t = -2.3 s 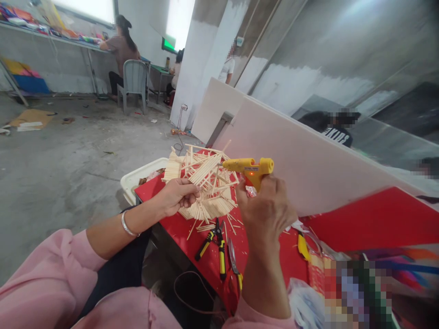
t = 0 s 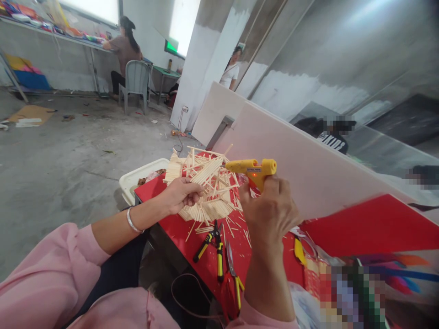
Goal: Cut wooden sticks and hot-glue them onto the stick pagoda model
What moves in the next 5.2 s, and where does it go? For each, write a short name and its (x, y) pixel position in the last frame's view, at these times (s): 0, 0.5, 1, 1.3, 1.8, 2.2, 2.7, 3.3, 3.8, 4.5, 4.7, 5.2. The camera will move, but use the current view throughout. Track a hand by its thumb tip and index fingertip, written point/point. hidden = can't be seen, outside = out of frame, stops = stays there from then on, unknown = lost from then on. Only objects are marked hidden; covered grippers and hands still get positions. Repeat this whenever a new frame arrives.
yellow hot glue gun: (254, 170) (253, 171) (254, 171) (254, 171) (255, 171) (254, 171) (255, 172) (253, 172) (252, 172) (248, 174) (245, 177) (238, 184)
right hand: (250, 183)/(263, 177) (249, 183)/(262, 177) (250, 183)/(262, 177) (250, 183)/(263, 178) (252, 185)/(263, 179) (251, 184)/(263, 179) (251, 185)/(264, 181) (249, 185)/(261, 179) (247, 184)/(260, 179) (248, 187)/(258, 181) (246, 191)/(256, 181) (242, 196)/(250, 187)

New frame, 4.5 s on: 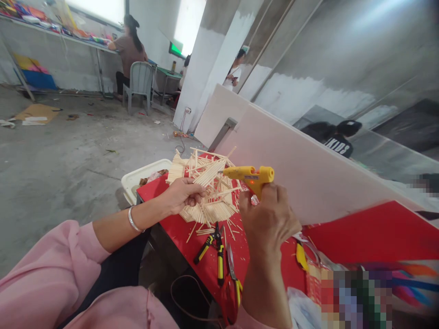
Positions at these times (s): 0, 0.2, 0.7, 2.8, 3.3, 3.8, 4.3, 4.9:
yellow hot glue gun: (252, 176) (249, 179) (242, 186) (293, 257) (262, 272) (266, 278) stops
right hand: (251, 190)/(262, 184) (250, 193)/(260, 184) (245, 199)/(254, 189) (278, 253)/(285, 265) (271, 265)/(268, 269) (220, 184)/(219, 178) stops

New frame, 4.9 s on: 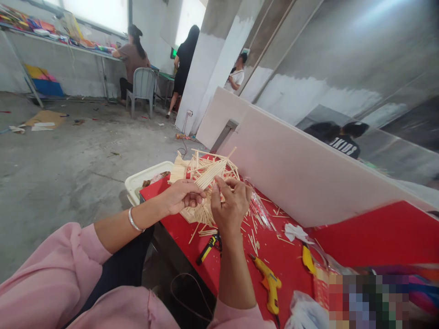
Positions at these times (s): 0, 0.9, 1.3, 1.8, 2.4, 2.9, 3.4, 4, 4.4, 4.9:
thin wooden stick: (212, 182) (211, 183) (211, 182) (210, 184) (198, 223) (207, 238) (214, 235) (211, 224) stops
left hand: (203, 191)/(203, 194) (205, 192)/(204, 195) (205, 192)/(203, 195) (200, 197)/(202, 195) (202, 232)/(199, 243) (209, 239)/(208, 241) (206, 231)/(209, 232) (202, 224)/(205, 224) stops
right hand: (217, 185)/(216, 177) (217, 185)/(215, 177) (217, 186)/(215, 177) (219, 190)/(218, 178) (199, 230)/(198, 219) (211, 239)/(205, 237) (232, 236)/(218, 238) (222, 227)/(221, 216) (221, 224)/(219, 214) (218, 224)/(214, 217)

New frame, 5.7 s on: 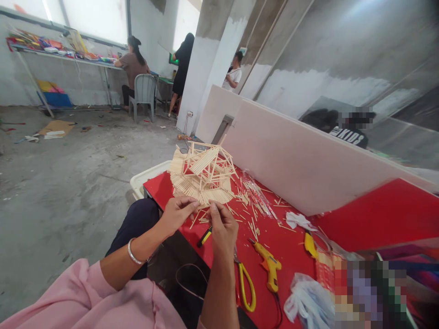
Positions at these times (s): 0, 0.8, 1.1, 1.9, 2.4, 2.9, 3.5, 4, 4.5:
thin wooden stick: (205, 205) (207, 198) (209, 181) (206, 171) (206, 171) (205, 171) (206, 170) stops
left hand: (201, 204)/(201, 208) (200, 200)/(199, 204) (199, 187)/(194, 195) (196, 181)/(193, 190) (195, 182)/(192, 190) (195, 183)/(192, 189) (197, 181)/(193, 189) (201, 176)/(197, 179) (201, 173)/(196, 180)
right hand: (213, 205)/(208, 203) (218, 198)/(216, 193) (225, 174)/(225, 171) (216, 167)/(218, 162) (216, 167)/(219, 159) stops

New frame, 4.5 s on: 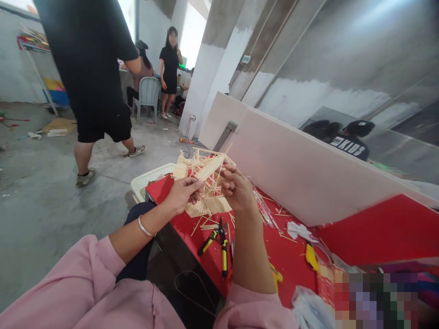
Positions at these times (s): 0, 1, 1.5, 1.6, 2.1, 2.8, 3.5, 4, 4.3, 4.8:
left hand: (206, 181)/(200, 187) (206, 180)/(200, 188) (206, 181)/(200, 189) (206, 180)/(200, 188) (206, 181)/(200, 189) (205, 180)/(200, 188) (198, 180)/(199, 184) (192, 182)/(193, 186) (193, 184)/(194, 189) (195, 186)/(195, 192)

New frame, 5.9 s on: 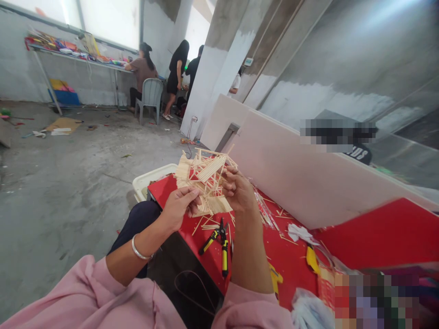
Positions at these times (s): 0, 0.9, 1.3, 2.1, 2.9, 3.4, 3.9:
left hand: (201, 190)/(201, 195) (200, 192)/(200, 197) (205, 190)/(207, 190) (209, 197)/(210, 198) (205, 195)/(207, 198) stops
right hand: (227, 176)/(229, 169) (227, 176)/(229, 169) (227, 177)/(229, 169) (221, 168)/(228, 170) (217, 167)/(228, 168) stops

